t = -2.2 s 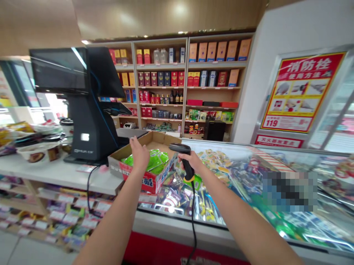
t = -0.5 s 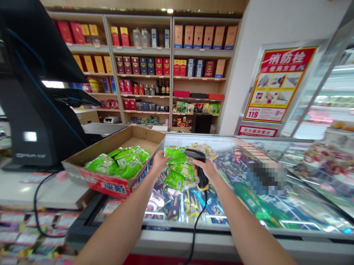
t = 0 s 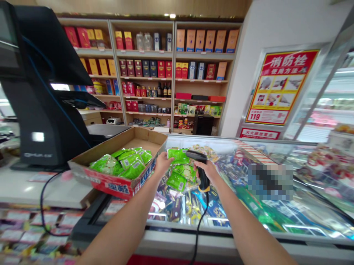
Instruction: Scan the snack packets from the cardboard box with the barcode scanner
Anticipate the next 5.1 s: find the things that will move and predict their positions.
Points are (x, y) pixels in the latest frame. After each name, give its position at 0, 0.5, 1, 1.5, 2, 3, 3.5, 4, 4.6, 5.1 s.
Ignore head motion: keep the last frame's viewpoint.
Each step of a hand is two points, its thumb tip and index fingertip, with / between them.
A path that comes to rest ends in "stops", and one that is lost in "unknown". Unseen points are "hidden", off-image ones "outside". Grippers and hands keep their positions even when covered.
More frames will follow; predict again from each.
black and yellow barcode scanner: (200, 166) (172, 149) (160, 156) (198, 159) (202, 165) (189, 176) (190, 174) (191, 163) (166, 156) (198, 159)
green snack packet: (178, 156) (146, 142) (122, 157) (122, 157) (122, 157) (122, 157) (122, 157) (122, 157) hidden hidden
green snack packet: (186, 172) (186, 172) (186, 172) (186, 172) (186, 168) hidden hidden (174, 144) (123, 157) (120, 157)
left hand: (175, 158)/(171, 157) (143, 145)/(141, 142) (123, 148)/(118, 136) (183, 164)/(175, 160) (179, 165)/(175, 163) unknown
right hand: (194, 162)/(195, 165) (165, 148)/(167, 151) (152, 155)/(155, 158) (192, 156)/(194, 159) (196, 160)/(197, 164) (185, 177)/(186, 179) (187, 176)/(187, 181) (185, 160)/(184, 163) (159, 153)/(161, 156) (192, 155)/(193, 158)

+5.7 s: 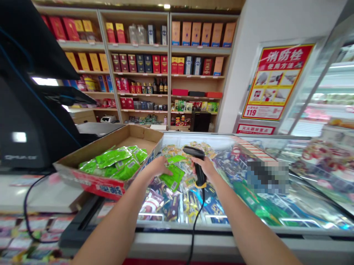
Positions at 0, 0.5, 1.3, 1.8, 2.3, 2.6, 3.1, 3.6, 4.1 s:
black and yellow barcode scanner: (197, 162) (200, 159) (197, 163) (184, 155) (162, 155) (184, 156) (193, 161) stops
green snack packet: (172, 177) (173, 151) (169, 153) (151, 141) (103, 161) stops
green snack packet: (176, 159) (176, 159) (176, 159) (176, 159) (176, 159) (176, 159) (177, 161) (172, 155) (167, 147)
left hand: (171, 176)/(169, 167) (173, 154)/(169, 151) (172, 157)/(163, 146) (158, 142)/(153, 147) (120, 143)/(121, 147) (170, 148)/(165, 148) (179, 164)/(171, 162) (174, 156)/(168, 158) (172, 154)/(170, 154)
right hand: (191, 158)/(192, 162) (195, 155)/(194, 159) (191, 161)/(191, 164) (177, 153)/(177, 156) (154, 154)/(157, 159) (178, 152)/(179, 155) (187, 157)/(188, 162) stops

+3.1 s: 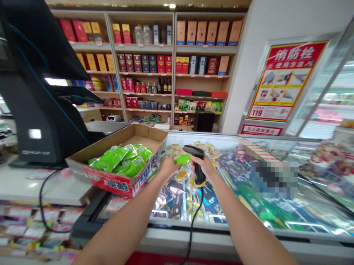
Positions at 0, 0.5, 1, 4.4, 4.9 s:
black and yellow barcode scanner: (197, 160) (198, 161) (199, 161) hidden (228, 151)
green snack packet: (182, 160) (176, 154) (172, 146) (105, 159) (105, 159)
left hand: (182, 164)/(175, 161) (178, 155)/(172, 157) (176, 153)/(174, 153) (199, 219)/(206, 192) unknown

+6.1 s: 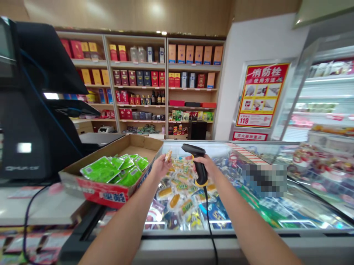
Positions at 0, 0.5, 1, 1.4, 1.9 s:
black and yellow barcode scanner: (198, 160) (198, 166) (195, 170) (192, 169) (172, 160)
small clear yellow snack packet: (168, 156) (169, 156) (170, 155) (162, 151) hidden
left hand: (167, 153)/(167, 155) (171, 154)/(170, 156) (173, 153)/(172, 156) (163, 150)/(164, 151) (129, 144)/(131, 142)
right hand: (194, 159)/(189, 159) (194, 169)/(190, 166) (190, 172)/(192, 174) (187, 171)/(186, 171) (168, 163)/(166, 163)

